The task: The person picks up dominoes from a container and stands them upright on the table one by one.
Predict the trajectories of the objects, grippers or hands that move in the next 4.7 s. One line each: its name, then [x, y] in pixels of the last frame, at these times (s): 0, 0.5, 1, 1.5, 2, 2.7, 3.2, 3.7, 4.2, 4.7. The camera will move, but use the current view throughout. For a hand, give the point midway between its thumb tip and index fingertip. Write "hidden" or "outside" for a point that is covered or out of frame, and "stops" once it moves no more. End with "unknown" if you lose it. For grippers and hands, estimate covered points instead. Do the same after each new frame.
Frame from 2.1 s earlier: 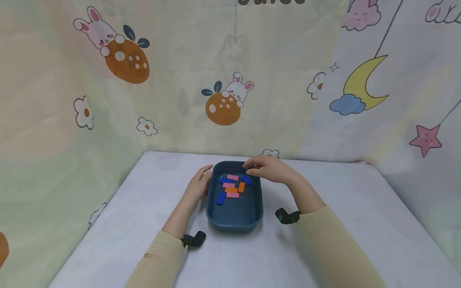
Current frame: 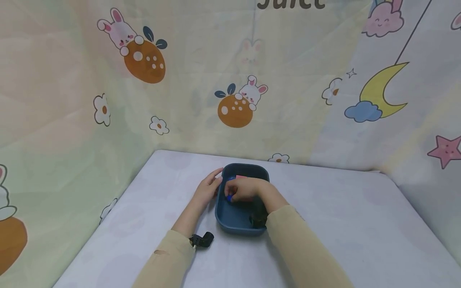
blue domino: [229, 198] [247, 171] [286, 182] [290, 187] stops
right hand: [230, 200] [249, 173] [288, 180] [293, 186] [293, 187] [293, 185] [283, 171] [251, 167] [234, 177] [232, 182]

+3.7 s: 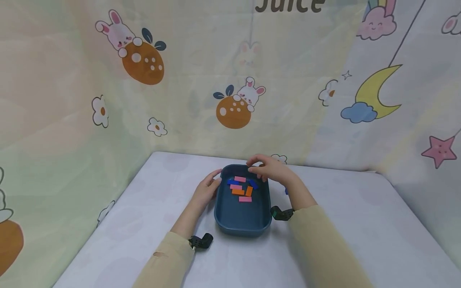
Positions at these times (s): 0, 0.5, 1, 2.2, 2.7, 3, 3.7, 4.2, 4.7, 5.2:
blue domino: [233, 182] [233, 182] [230, 183] [231, 181] [238, 166] [256, 163] [295, 177] [297, 186] stops
right hand: [249, 167] [232, 178] [231, 183] [230, 182] [238, 167] [256, 163] [296, 174] [300, 184] [299, 187] [299, 188]

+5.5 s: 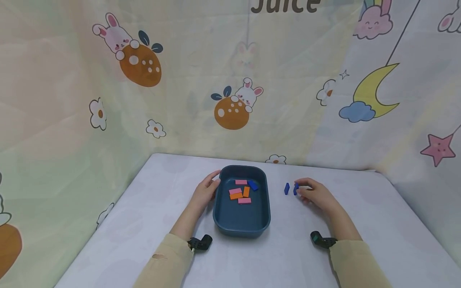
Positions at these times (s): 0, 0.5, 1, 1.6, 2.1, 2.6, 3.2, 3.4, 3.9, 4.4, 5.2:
pink domino: [235, 190] [235, 190] [235, 190] [235, 190] [235, 190] [234, 191] [233, 190] [233, 190] [231, 185] [243, 172] [284, 191]
right hand: [299, 187] [298, 177] [270, 168] [243, 175] [232, 188] [232, 193] [233, 193] [233, 192] [232, 188] [245, 175] [285, 191]

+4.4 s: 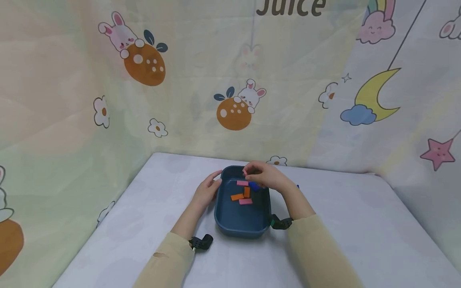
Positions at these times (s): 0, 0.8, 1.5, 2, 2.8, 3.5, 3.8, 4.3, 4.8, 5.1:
pink domino: [245, 172] [285, 192] [290, 202] stops
right hand: [246, 176] [286, 192] [293, 201] [292, 202] [293, 200] [277, 183] [260, 177] [240, 176] [234, 189] [233, 198]

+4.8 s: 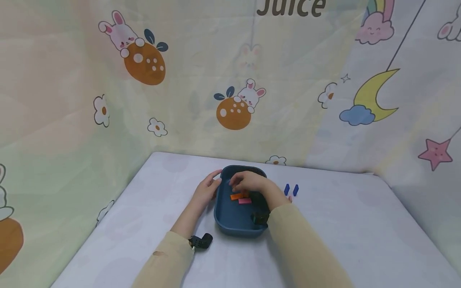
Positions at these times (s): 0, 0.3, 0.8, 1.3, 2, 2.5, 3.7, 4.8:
orange domino: [236, 196] [234, 197] [233, 196] [232, 192] [252, 176] [282, 183] [299, 202] [299, 202]
right hand: [233, 189] [233, 197] [234, 199] [232, 194] [253, 175] [285, 182] [304, 201] [304, 194]

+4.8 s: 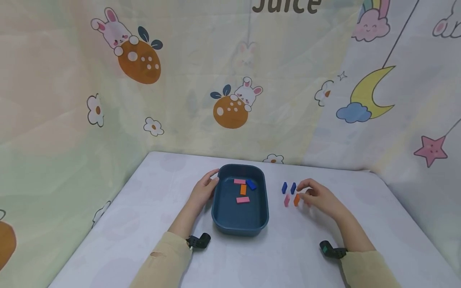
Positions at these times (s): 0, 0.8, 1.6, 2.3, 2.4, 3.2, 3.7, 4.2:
pink domino: [240, 182] [240, 182] [240, 182] hidden hidden [235, 185] [233, 184] [233, 174]
right hand: [301, 192] [266, 174] [239, 174] [234, 180] [233, 181] [234, 185] [233, 185] [233, 175]

